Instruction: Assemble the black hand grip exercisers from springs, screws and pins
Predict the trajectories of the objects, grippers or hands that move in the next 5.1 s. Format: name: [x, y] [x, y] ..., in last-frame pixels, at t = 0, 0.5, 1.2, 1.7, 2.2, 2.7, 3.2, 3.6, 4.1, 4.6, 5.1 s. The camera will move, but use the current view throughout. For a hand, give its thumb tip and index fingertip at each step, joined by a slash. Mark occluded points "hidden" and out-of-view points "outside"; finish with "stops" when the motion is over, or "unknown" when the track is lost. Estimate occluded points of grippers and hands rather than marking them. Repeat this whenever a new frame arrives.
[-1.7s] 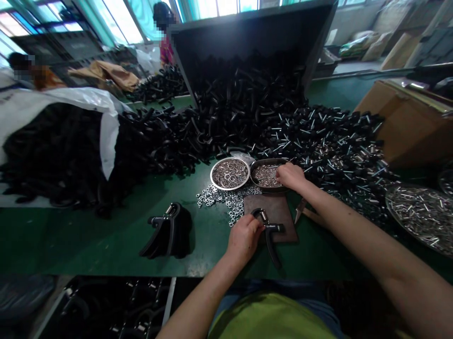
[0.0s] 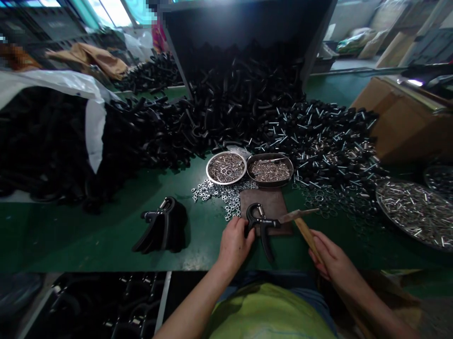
wooden-handled hammer: [319, 252] [339, 240] [326, 214] [326, 214] [326, 214] [326, 214] [326, 214] [326, 214] [347, 223] [325, 227] [326, 221]
left hand: [250, 230]/[249, 226] [251, 231]/[259, 217] [271, 238]/[268, 225] [271, 177]/[267, 175] [273, 177]/[272, 174] [269, 172]/[269, 171] [253, 206]/[250, 205] [264, 220]/[262, 217] [264, 219]/[261, 217] [264, 220]/[259, 214] [258, 229]/[248, 216]
right hand: [316, 235]/[307, 230] [309, 229]/[302, 214] [274, 171]/[275, 171] [278, 168]/[280, 168] [283, 176]/[281, 175] [267, 202]/[266, 203] [265, 203]/[265, 203] [278, 206]/[275, 199] [323, 216]/[322, 211] [300, 213]/[289, 198] [314, 221]/[301, 201]

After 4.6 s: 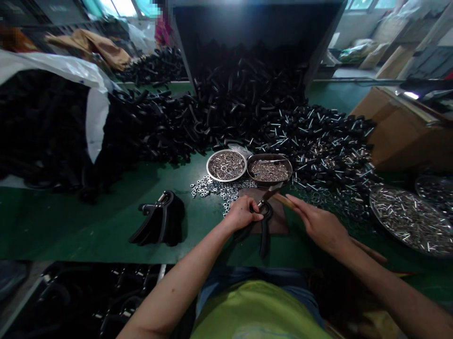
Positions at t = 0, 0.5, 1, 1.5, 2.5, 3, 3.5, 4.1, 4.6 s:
wooden-handled hammer: [322, 224] [324, 218] [309, 241] [325, 225] [340, 232] stops
black hand grip exerciser: [261, 219] [259, 218] [257, 219] [154, 208] hidden hidden [155, 206] stops
black plastic grip handle: hidden hidden hidden hidden hidden hidden [201, 128] [224, 219] [232, 225]
steel coil spring: hidden hidden hidden hidden hidden hidden [320, 180] [280, 214] [270, 223]
left hand: [262, 217]/[257, 212] [255, 225]/[247, 212] [252, 228]/[248, 225] [151, 213]/[146, 214] [220, 141]/[224, 142] [215, 142]/[223, 141] [202, 110]/[200, 111] [217, 219]/[222, 219] [256, 227]/[252, 221]
right hand: [298, 212]/[288, 197] [311, 219]/[300, 200] [298, 230]/[286, 213] [323, 233]/[320, 214] [345, 189]/[338, 185] [362, 193]/[358, 197] [317, 183]/[316, 178] [278, 218]/[277, 213] [266, 228]/[265, 223]

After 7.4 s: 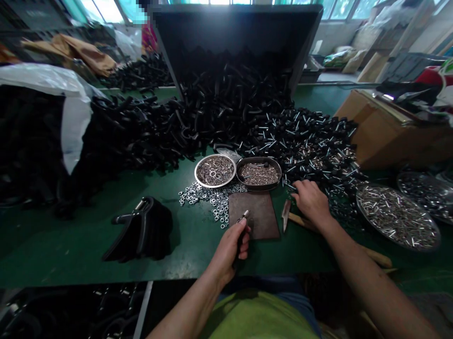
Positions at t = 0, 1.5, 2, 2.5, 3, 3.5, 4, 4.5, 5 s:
black plastic grip handle: [239, 243] [235, 244] [229, 242] [230, 223] [242, 229] [241, 229] [243, 233] [244, 230] [229, 229]
steel coil spring: [246, 215] [228, 212] [224, 212] [239, 207] [252, 214] [251, 213] [251, 212] [252, 212] [239, 200]
adjusting screw with black knob: hidden [246, 225] [241, 226] [237, 221] [247, 231] [246, 230] [246, 233] [249, 231] [232, 209]
left hand: [244, 219]/[251, 231] [235, 219]/[236, 229] [229, 220]/[232, 226] [248, 227]/[230, 214] [255, 244]/[244, 219] [249, 237]/[243, 218] [252, 239]/[242, 223] [253, 241]/[249, 214] [223, 206]/[232, 207]
right hand: [292, 194]/[291, 192] [249, 227]/[245, 228] [242, 230]/[239, 219] [234, 205]/[241, 217] [219, 163]/[221, 165] [235, 187]/[233, 190] [243, 224]/[241, 224] [261, 177]/[259, 176] [253, 181]/[251, 178]

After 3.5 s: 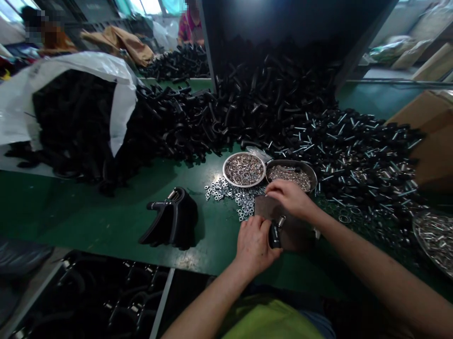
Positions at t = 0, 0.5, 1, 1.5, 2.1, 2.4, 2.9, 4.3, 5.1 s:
wooden-handled hammer: [381, 267] [381, 267] [381, 267] [381, 267] [381, 267] [381, 267] [379, 264] [399, 260] [399, 260]
black plastic grip handle: [270, 237] [270, 241] [273, 239] [260, 236] [264, 239] [271, 230] [270, 231] [293, 245] [296, 243]
steel coil spring: [282, 221] [282, 221] [283, 221] [272, 207] [271, 208] [281, 213] [282, 217] [294, 212] [293, 215]
adjusting screw with black knob: [275, 239] [275, 242] [278, 240] [264, 215] [269, 219] [277, 230] [276, 231] hidden [307, 225]
left hand: [279, 247]/[273, 226] [281, 250]/[271, 230] [283, 253]/[280, 222] [257, 211]/[264, 213] [263, 214]/[270, 215] [285, 242]/[279, 213] [279, 246]/[272, 222] [297, 255]/[294, 232] [228, 164]/[229, 155]
right hand: [269, 192]/[265, 195] [274, 233]/[271, 232] [292, 182]/[290, 181] [291, 189]/[287, 184] [280, 218]/[279, 219] [283, 224]/[281, 225] [343, 247]/[349, 244] [293, 229]/[286, 225] [297, 222]/[290, 221]

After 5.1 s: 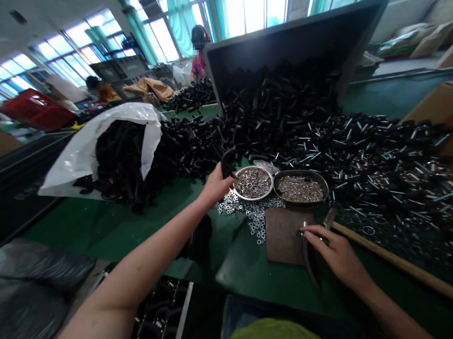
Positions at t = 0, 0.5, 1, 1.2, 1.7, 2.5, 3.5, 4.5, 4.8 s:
wooden-handled hammer: [389, 256] [389, 256] [389, 256] [389, 256] [389, 256] hidden hidden [413, 275] [417, 271]
black plastic grip handle: [309, 258] [309, 285] [306, 296] [300, 273] [300, 274] stops
steel coil spring: [304, 227] [306, 233] [297, 238] [292, 242] [294, 255] [290, 239] stops
adjusting screw with black knob: [320, 238] [328, 263] [308, 258] [305, 260] [305, 257] stops
black hooked grip handle: [227, 165] [279, 249] [277, 245] [274, 247] [278, 263] [277, 262] [277, 262] [276, 248] [277, 247]
left hand: [235, 180]/[235, 172] [321, 282]/[294, 244] [306, 261]/[292, 236] [304, 267]/[275, 217] [305, 289]/[284, 240] [242, 175]/[243, 172] [262, 202]/[262, 199] [292, 256]/[288, 256] [281, 265]/[291, 249]
right hand: [307, 234]/[300, 233] [311, 250]/[302, 249] [311, 267]/[305, 255] [303, 242]/[292, 252] [290, 258]/[293, 262] [259, 172]/[257, 175] [287, 200]/[280, 199] [348, 242]/[355, 238] [356, 239]/[352, 232]

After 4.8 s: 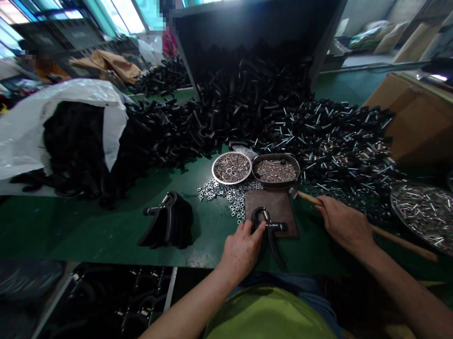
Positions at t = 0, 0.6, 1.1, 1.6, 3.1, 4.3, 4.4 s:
wooden-handled hammer: [354, 221] [363, 236] [330, 212] [330, 212] [330, 212] [343, 222] [343, 219]
black plastic grip handle: [275, 246] [256, 243] [251, 232] [255, 231] hidden hidden hidden
adjusting screw with black knob: [280, 227] [246, 227] [252, 213] [253, 215] hidden hidden hidden
black hooked grip handle: [255, 224] [267, 237] [276, 232] stops
left hand: [257, 238]/[265, 223] [267, 232]/[267, 224] [270, 225]/[268, 211] [276, 175]/[275, 173] [271, 222]/[270, 222] stops
right hand: [318, 207]/[315, 203] [320, 219]/[316, 210] [283, 171]/[284, 173] [287, 168]/[284, 167] [272, 204]/[273, 204] [335, 213]/[323, 199] [328, 214]/[318, 196]

